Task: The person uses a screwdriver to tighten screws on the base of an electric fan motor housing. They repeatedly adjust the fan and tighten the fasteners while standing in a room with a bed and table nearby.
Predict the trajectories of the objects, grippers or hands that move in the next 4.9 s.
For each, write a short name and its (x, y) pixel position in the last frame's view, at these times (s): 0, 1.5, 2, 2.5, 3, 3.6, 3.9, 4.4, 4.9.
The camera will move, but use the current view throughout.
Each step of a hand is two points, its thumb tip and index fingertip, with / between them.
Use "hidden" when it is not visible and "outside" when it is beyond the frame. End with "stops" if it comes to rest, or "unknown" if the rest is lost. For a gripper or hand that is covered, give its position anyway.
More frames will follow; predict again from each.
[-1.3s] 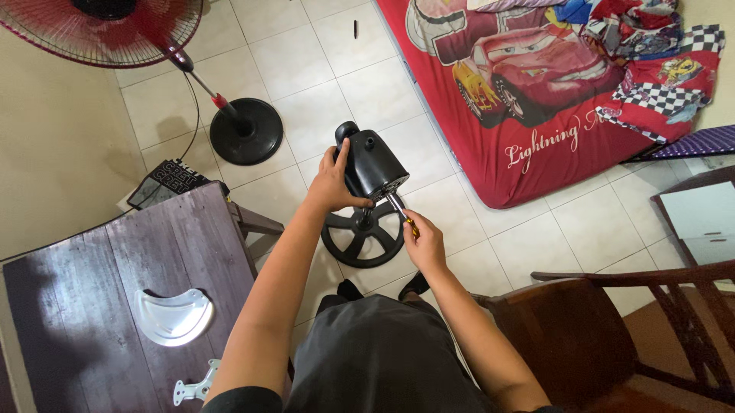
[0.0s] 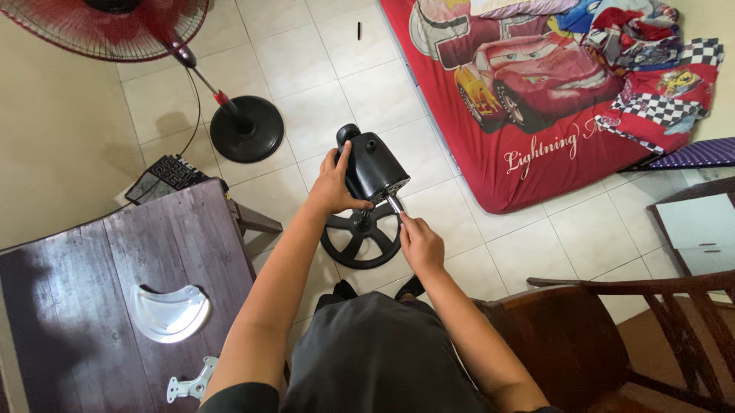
right hand: (403, 225)/(402, 214) (412, 211)/(412, 206) (409, 213)/(409, 207) (410, 212)/(411, 207) (410, 209)/(413, 210) (399, 226)/(399, 217) (394, 225)/(393, 217) stops

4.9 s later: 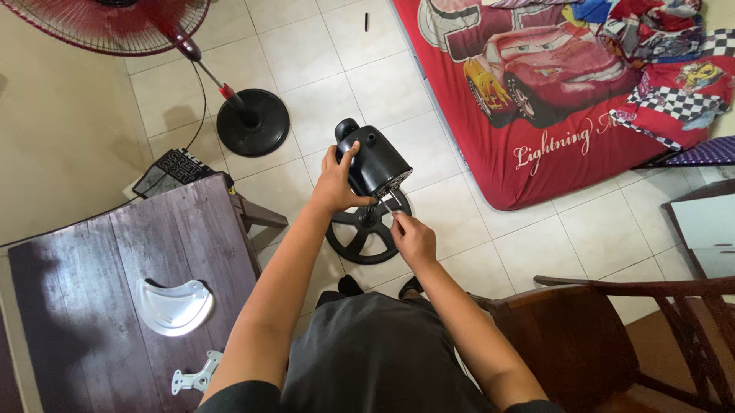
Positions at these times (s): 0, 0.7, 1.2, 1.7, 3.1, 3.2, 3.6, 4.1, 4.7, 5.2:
small screwdriver with black and yellow handle: (394, 217) (410, 212) (406, 212) (406, 211) (408, 213) (410, 215) (422, 236) (362, 300) (272, 400) (253, 405)
left hand: (371, 205)/(356, 142) (371, 203)/(356, 140) (370, 201)/(356, 139) (370, 202)/(355, 138) (368, 206)/(361, 147) (367, 210)/(362, 148) (363, 240)/(330, 201) (367, 359)/(340, 354) outside outside
right hand: (396, 221)/(396, 216) (408, 215)/(409, 210) (402, 213)/(404, 206) (401, 213)/(403, 205) (404, 213)/(403, 215) (405, 217)/(406, 215) (426, 241)/(425, 240) (370, 304)/(362, 299) (281, 403)/(276, 393) outside/(256, 403)

